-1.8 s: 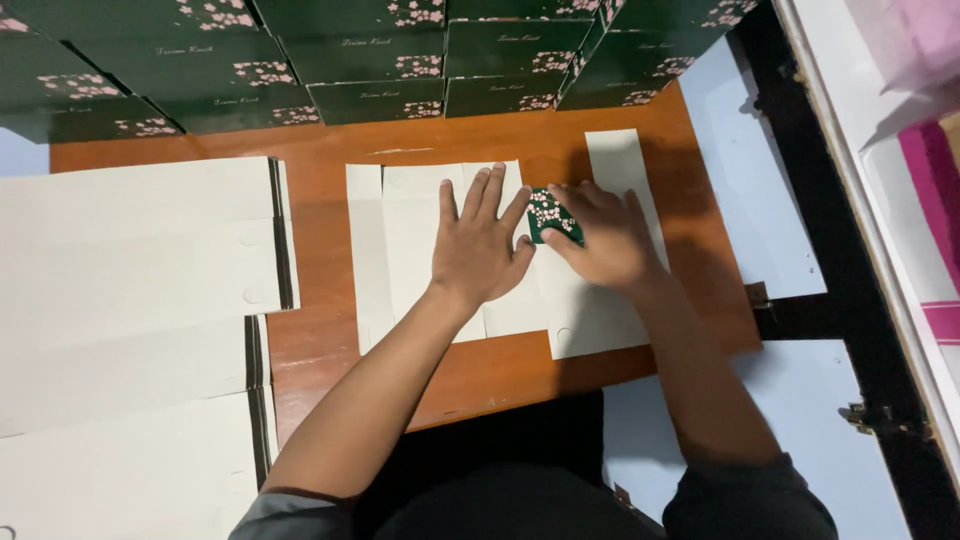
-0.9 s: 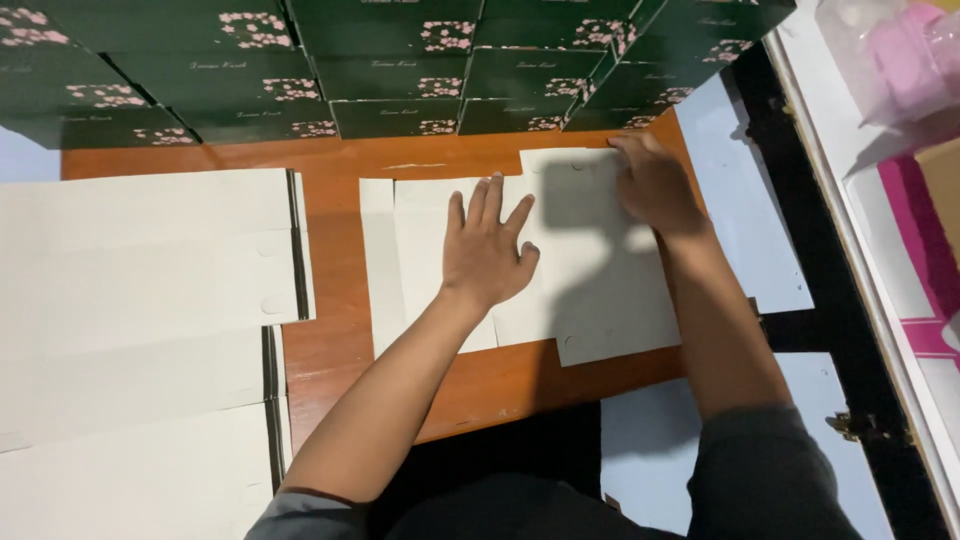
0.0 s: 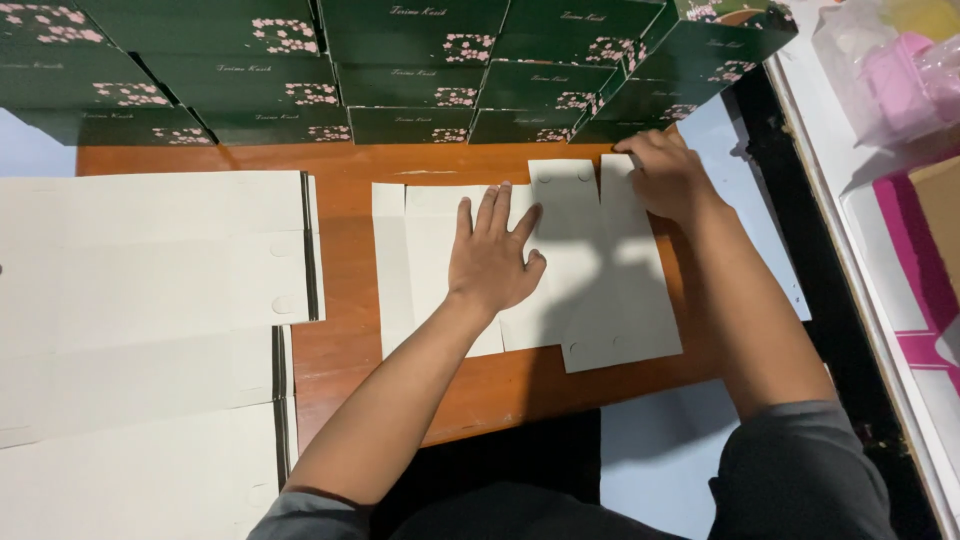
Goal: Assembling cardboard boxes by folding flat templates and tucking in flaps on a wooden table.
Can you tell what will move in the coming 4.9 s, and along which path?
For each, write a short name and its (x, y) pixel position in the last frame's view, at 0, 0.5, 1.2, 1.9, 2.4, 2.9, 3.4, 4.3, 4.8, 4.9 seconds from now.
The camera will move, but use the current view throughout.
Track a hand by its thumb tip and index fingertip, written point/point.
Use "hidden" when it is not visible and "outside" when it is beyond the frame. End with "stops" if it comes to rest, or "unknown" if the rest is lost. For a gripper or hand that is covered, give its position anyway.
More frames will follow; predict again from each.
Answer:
green and white cardboard box template: (530, 270) (524, 272) (529, 270) (530, 270) (527, 269) (531, 273) (586, 327) (542, 294) (529, 283) (530, 282)
left hand: (536, 255)/(535, 212) (537, 252)/(535, 209) (544, 255)/(539, 210) (546, 255)/(540, 211) (542, 256)/(537, 213) (546, 260)/(538, 218) (594, 376)/(552, 318) (423, 226)/(405, 189) (398, 227)/(383, 177) (390, 220)/(389, 171)
right hand: (642, 169)/(619, 152) (620, 242)/(630, 237) (616, 242)/(610, 217) (616, 241)/(613, 213) (616, 244)/(623, 211) (617, 241)/(627, 202) (536, 236)/(545, 210) (469, 376)/(443, 339) (458, 216)/(451, 210) (464, 216)/(455, 208)

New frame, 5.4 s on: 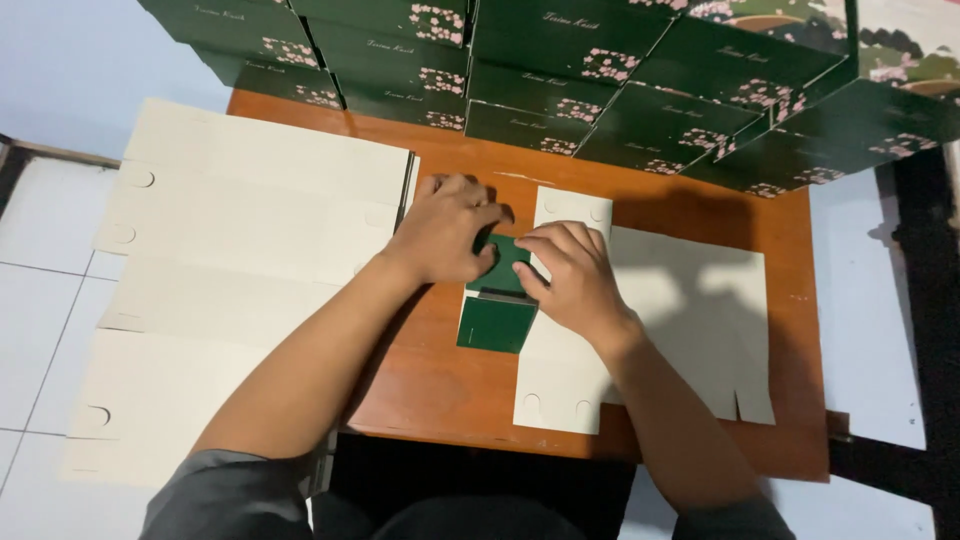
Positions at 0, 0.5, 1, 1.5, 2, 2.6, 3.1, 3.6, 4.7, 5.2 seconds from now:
green and white cardboard box template: (603, 318) (603, 314) (602, 313) (603, 315) (602, 315) (603, 315) (609, 316) (612, 316) (619, 329) (622, 323)
left hand: (492, 252)/(503, 223) (506, 224)/(501, 177) (486, 223)/(499, 177) (500, 222)/(502, 181) (484, 224)/(503, 186) (479, 218)/(509, 194) (522, 272)/(521, 211) (505, 213)/(500, 205) (529, 283)/(529, 268) (549, 293)/(564, 272)
right hand: (518, 261)/(519, 245) (515, 267)/(517, 249) (517, 266)/(514, 239) (517, 268)/(513, 241) (492, 333)/(519, 235) (572, 241)/(593, 193) (587, 218)/(598, 183) (587, 267)/(606, 275) (572, 287)/(576, 269) (570, 289)/(579, 272)

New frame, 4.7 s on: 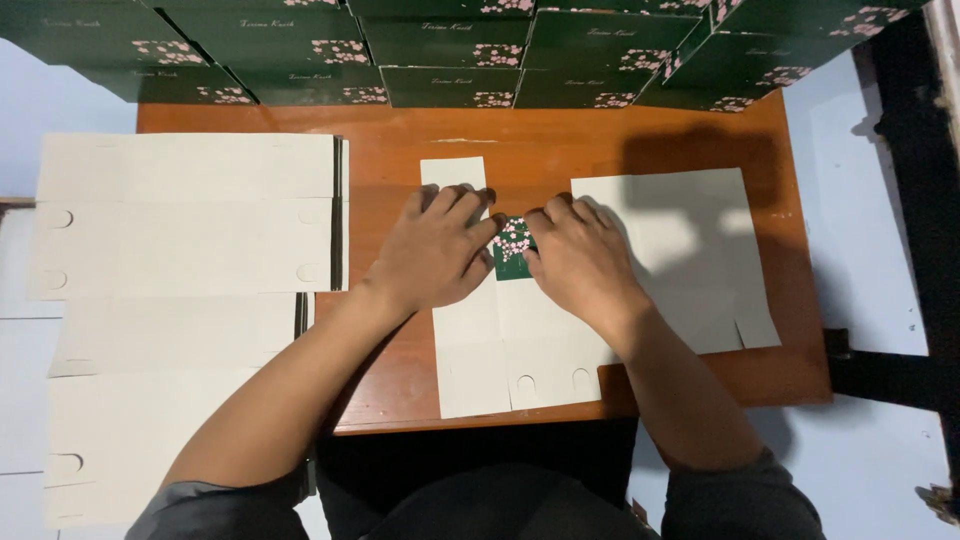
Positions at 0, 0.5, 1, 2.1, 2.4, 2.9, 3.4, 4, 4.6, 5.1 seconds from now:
green and white cardboard box template: (588, 285) (588, 279) (556, 274) (535, 271) (533, 273) (532, 269) (530, 267) (530, 268) (524, 273) (519, 273)
left hand: (485, 254)/(485, 238) (506, 261)/(520, 236) (486, 293)/(488, 220) (499, 240)/(496, 189) (499, 243)/(515, 204) (517, 245)/(520, 204) (515, 249)/(519, 205) (520, 252)/(523, 215) (508, 248)/(512, 203) (535, 230)/(525, 192)
right hand: (533, 250)/(536, 229) (530, 252)/(539, 233) (625, 156)/(626, 157) (584, 187)/(563, 182) (578, 219)/(553, 220) (561, 231)/(541, 213) (569, 229)/(555, 203) (624, 183)/(609, 163) (634, 205)/(630, 191) (602, 261)/(608, 222)

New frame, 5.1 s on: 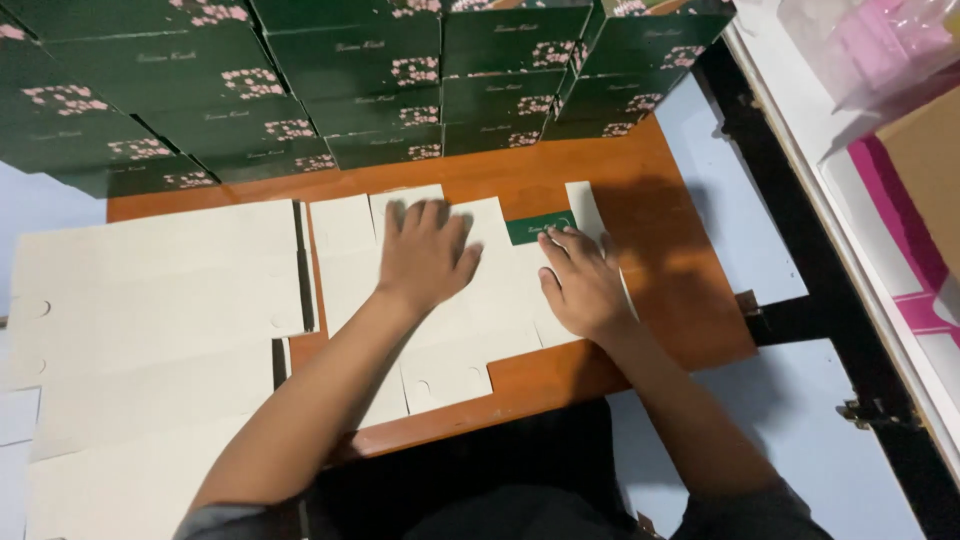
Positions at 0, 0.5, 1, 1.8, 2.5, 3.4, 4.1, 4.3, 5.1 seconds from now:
green and white cardboard box template: (473, 293) (471, 291) (472, 292) (474, 291) (478, 292) (477, 306) (485, 263) (465, 250) (459, 253)
left hand: (477, 251)/(465, 223) (514, 212)/(478, 181) (516, 216)/(483, 184) (517, 220)/(485, 190) (519, 222)/(488, 189) (421, 309)/(414, 266) (473, 356)/(456, 301) (465, 330)/(438, 285) (396, 419)/(357, 376)
right hand: (541, 271)/(539, 237) (541, 272)/(542, 236) (545, 266)/(550, 238) (598, 217)/(594, 200) (590, 236)/(580, 216) (611, 229)/(626, 200) (501, 110)/(488, 110) (458, 121)/(441, 103) (590, 328)/(592, 311)

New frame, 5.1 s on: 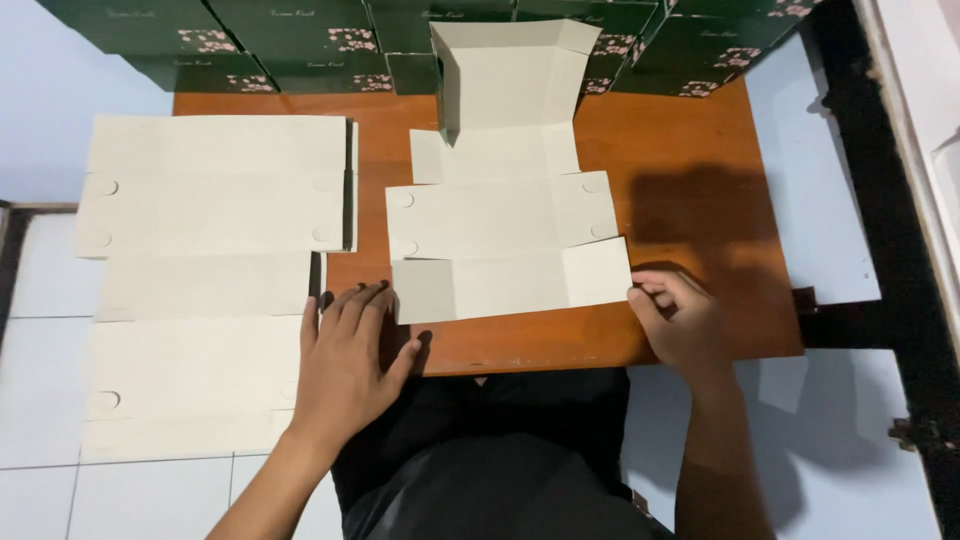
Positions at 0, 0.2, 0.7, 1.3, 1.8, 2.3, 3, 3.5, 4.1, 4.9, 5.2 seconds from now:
green and white cardboard box template: (506, 191) (506, 191) (506, 181) (508, 157) (506, 153) (503, 147) (499, 137) stops
left hand: (419, 344)/(387, 297) (425, 331)/(398, 286) (434, 259)/(419, 234) (443, 202)/(435, 193) (503, 188)/(495, 157) (592, 187)/(571, 183) (574, 218)/(556, 190) (579, 226)/(557, 205) (581, 202)/(561, 203) (573, 196)/(560, 219) (572, 188)/(562, 213)
right hand: (629, 291)/(634, 274) (612, 302)/(619, 271) (597, 241)/(602, 223) (574, 192)/(570, 183) (575, 190)/(572, 186) (586, 189)/(589, 209) (637, 182)/(629, 192) (611, 215)/(628, 202) (596, 207)/(614, 190) (591, 212)/(604, 209) (596, 205)/(609, 205)

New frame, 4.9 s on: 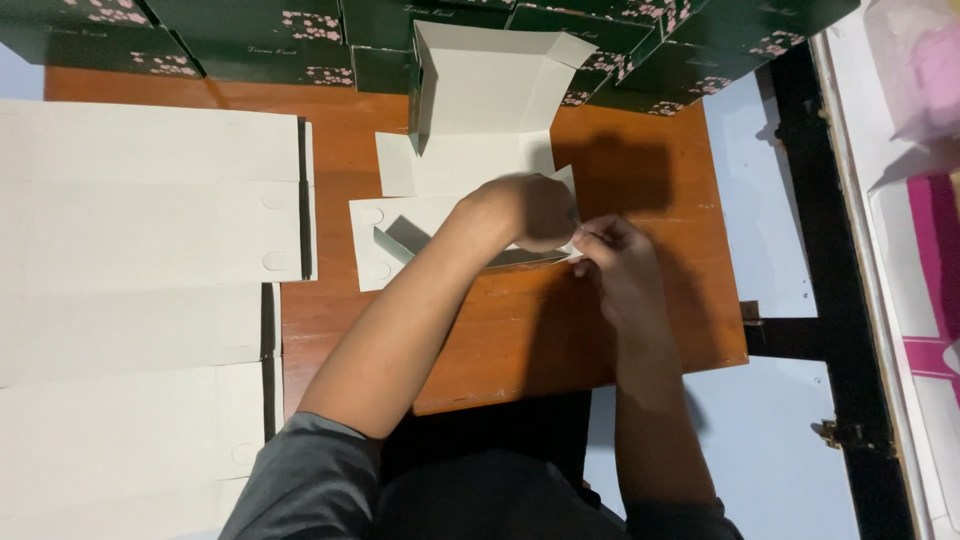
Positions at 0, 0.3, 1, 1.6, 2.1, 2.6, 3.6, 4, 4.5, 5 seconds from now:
green and white cardboard box template: (475, 158) (477, 157) (478, 160) (490, 183) (500, 186) (509, 183) stops
left hand: (562, 224)/(544, 244) (564, 218)/(548, 241) (546, 189)/(542, 166) (358, 287)/(340, 259) (414, 318)/(375, 270) (442, 285)/(408, 242) (466, 275)/(438, 241) (467, 274)/(439, 244) (460, 277)/(454, 255) (476, 282)/(459, 258)
right hand: (573, 237)/(584, 233) (579, 230)/(589, 229) (556, 237)/(574, 220) (430, 267)/(446, 244) (471, 247)/(485, 237) (478, 260)/(493, 250) (499, 265)/(482, 237) (500, 268)/(470, 238) (490, 259)/(466, 223) (494, 236)/(494, 208)

